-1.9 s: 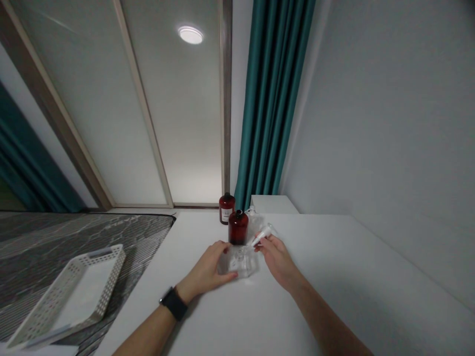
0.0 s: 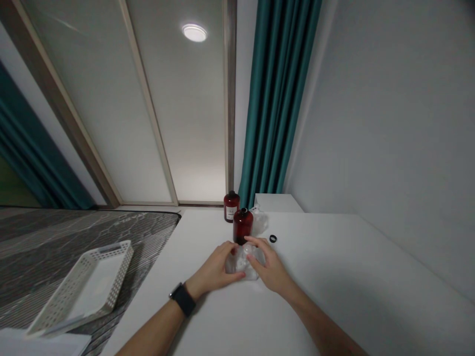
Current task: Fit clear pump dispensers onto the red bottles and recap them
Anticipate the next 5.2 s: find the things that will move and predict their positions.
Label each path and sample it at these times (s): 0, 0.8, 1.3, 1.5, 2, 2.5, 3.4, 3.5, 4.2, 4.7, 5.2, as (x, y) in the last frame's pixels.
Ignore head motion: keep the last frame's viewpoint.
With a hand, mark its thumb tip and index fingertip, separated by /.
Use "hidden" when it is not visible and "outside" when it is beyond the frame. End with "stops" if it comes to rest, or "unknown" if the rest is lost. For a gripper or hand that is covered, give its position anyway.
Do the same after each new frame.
left hand: (243, 275)/(242, 250) (242, 274)/(240, 252) (242, 275)/(241, 252) (242, 274)/(241, 252) (242, 274)/(240, 253) (242, 275)/(241, 253) (243, 276)/(241, 253) (243, 276)/(241, 253) (243, 275)/(241, 253) (244, 273)/(241, 250) (232, 257)/(237, 244)

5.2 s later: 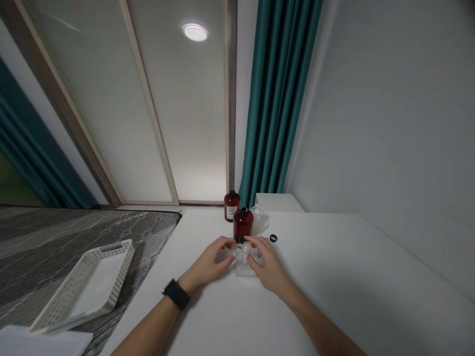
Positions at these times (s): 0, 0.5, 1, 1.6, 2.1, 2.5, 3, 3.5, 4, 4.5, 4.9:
clear square dispenser bottle: (244, 262) (244, 261) (244, 261) (244, 260) (245, 260) (246, 260) (248, 271) stops
clear pump head: (246, 248) (247, 247) (246, 247) (246, 247) (246, 248) (246, 248) (248, 260) stops
black bottle cap: (273, 237) (273, 237) (273, 237) (273, 237) (273, 237) (273, 237) (259, 242) (257, 244) (258, 243) (262, 225) (246, 199)
left hand: (233, 256)/(237, 243) (244, 270)/(243, 243) (242, 271)/(242, 242) (240, 271)/(242, 243) (241, 269)/(242, 243) (241, 271)/(242, 244) (240, 291)/(241, 257) (231, 234)/(230, 224) (248, 223)/(244, 208) (248, 223)/(245, 210) (240, 214)/(239, 205)
right hand: (251, 256)/(244, 238) (246, 259)/(242, 242) (251, 256)/(246, 236) (257, 245)/(249, 243) (276, 239)/(273, 230) (274, 241)/(269, 232) (261, 245)/(255, 239) (258, 249)/(251, 242) (260, 248)/(253, 242) (263, 232)/(258, 227) (249, 208)/(250, 206)

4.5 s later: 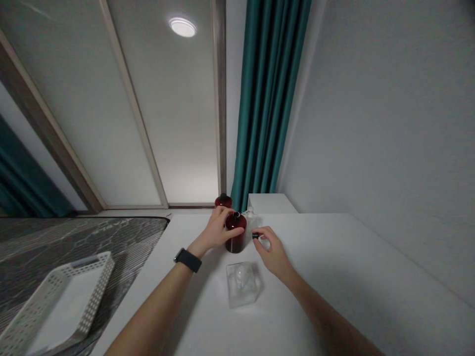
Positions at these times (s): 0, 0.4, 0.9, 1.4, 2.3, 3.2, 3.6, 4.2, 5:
black bottle cap: (256, 235) (237, 207) (232, 210) stops
left hand: (241, 229)/(237, 215) (232, 220)/(231, 211) (230, 226)/(231, 217) stops
right hand: (257, 239)/(251, 233) (241, 213)/(243, 211) (239, 218)/(235, 215) (237, 220)/(237, 208) (242, 217)/(238, 205) (242, 216)/(238, 203) (243, 215)/(239, 204) (243, 217)/(238, 205) (240, 219)/(235, 204)

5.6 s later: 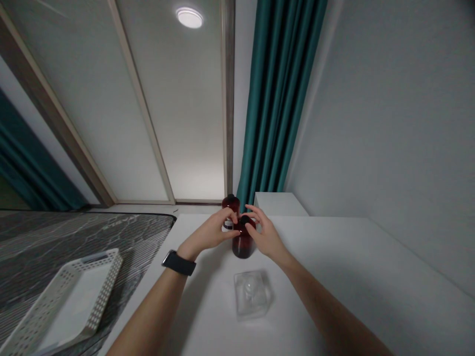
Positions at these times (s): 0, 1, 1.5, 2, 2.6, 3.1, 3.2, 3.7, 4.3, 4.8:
black bottle cap: (244, 220) (245, 219) (241, 221) (236, 221) (231, 220) (218, 218) (213, 217) (196, 211) stops
red bottle with white label: (243, 239) (243, 239) (239, 240) (236, 240) (232, 239) (221, 237) (215, 235) (198, 228) stops
red bottle with white label: (230, 209) (230, 209) (230, 209) (230, 209) (230, 209) (230, 209) (230, 209) (220, 213) (221, 217) (214, 226)
left hand: (239, 231)/(237, 225) (239, 231)/(235, 229) (236, 223)/(237, 219) (238, 224)/(239, 221) (236, 223)/(234, 220) (220, 221)/(221, 220) (215, 219)/(216, 218) (199, 214)/(198, 215) stops
right hand: (247, 224)/(244, 207) (247, 223)/(248, 206) (247, 225)/(246, 207) (248, 225)/(243, 213) (245, 229)/(239, 219) (238, 233)/(232, 222) (239, 232)/(232, 222) (230, 207)/(218, 199) (223, 204)/(221, 206) (216, 213)/(215, 210)

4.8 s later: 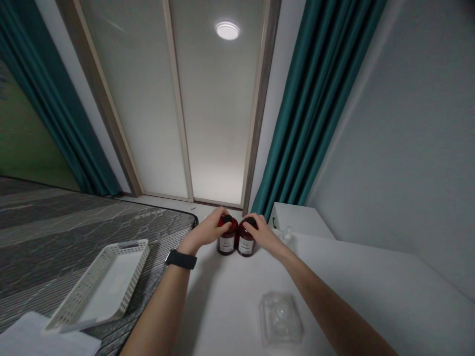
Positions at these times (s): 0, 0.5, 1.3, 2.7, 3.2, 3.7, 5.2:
black bottle cap: (227, 219) (224, 219) (209, 204) (211, 205) (210, 203) stops
red bottle with white label: (226, 236) (224, 236) (210, 219) (211, 220) (210, 217) stops
red bottle with white label: (246, 238) (244, 238) (227, 222) hidden hidden (227, 218) (227, 216)
left hand: (230, 224)/(229, 221) (234, 221)/(233, 218) (219, 207)/(219, 204) (212, 236)/(206, 229) (211, 234)/(206, 227) (210, 232)/(206, 226) (208, 231)/(205, 224)
right hand: (245, 223)/(244, 220) (242, 223)/(238, 219) (225, 209)/(222, 206) unknown

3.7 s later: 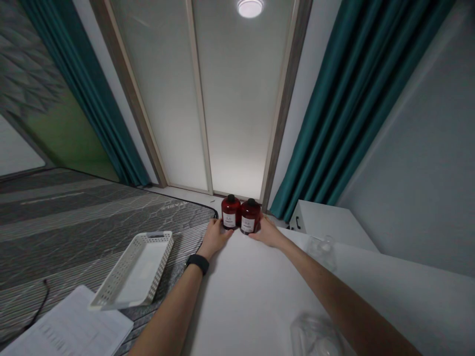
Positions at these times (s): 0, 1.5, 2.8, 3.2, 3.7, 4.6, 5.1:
clear square dispenser bottle: (316, 338) (316, 338) (316, 338) (316, 338) (310, 332) (307, 315) (310, 313)
clear pump head: (323, 346) (323, 346) (323, 346) (323, 346) (320, 327) (315, 302) (318, 310)
left hand: (231, 230)/(227, 222) (229, 229)/(225, 220) (262, 244)/(266, 240) (316, 310)/(314, 303) outside/(314, 323) (304, 324)/(308, 298) (311, 334)/(310, 297)
right hand: (249, 235)/(251, 211) (248, 234)/(253, 209) (279, 259)/(270, 238) (320, 284)/(305, 266) (343, 316)/(326, 306) (337, 316)/(322, 308) (329, 335)/(325, 310)

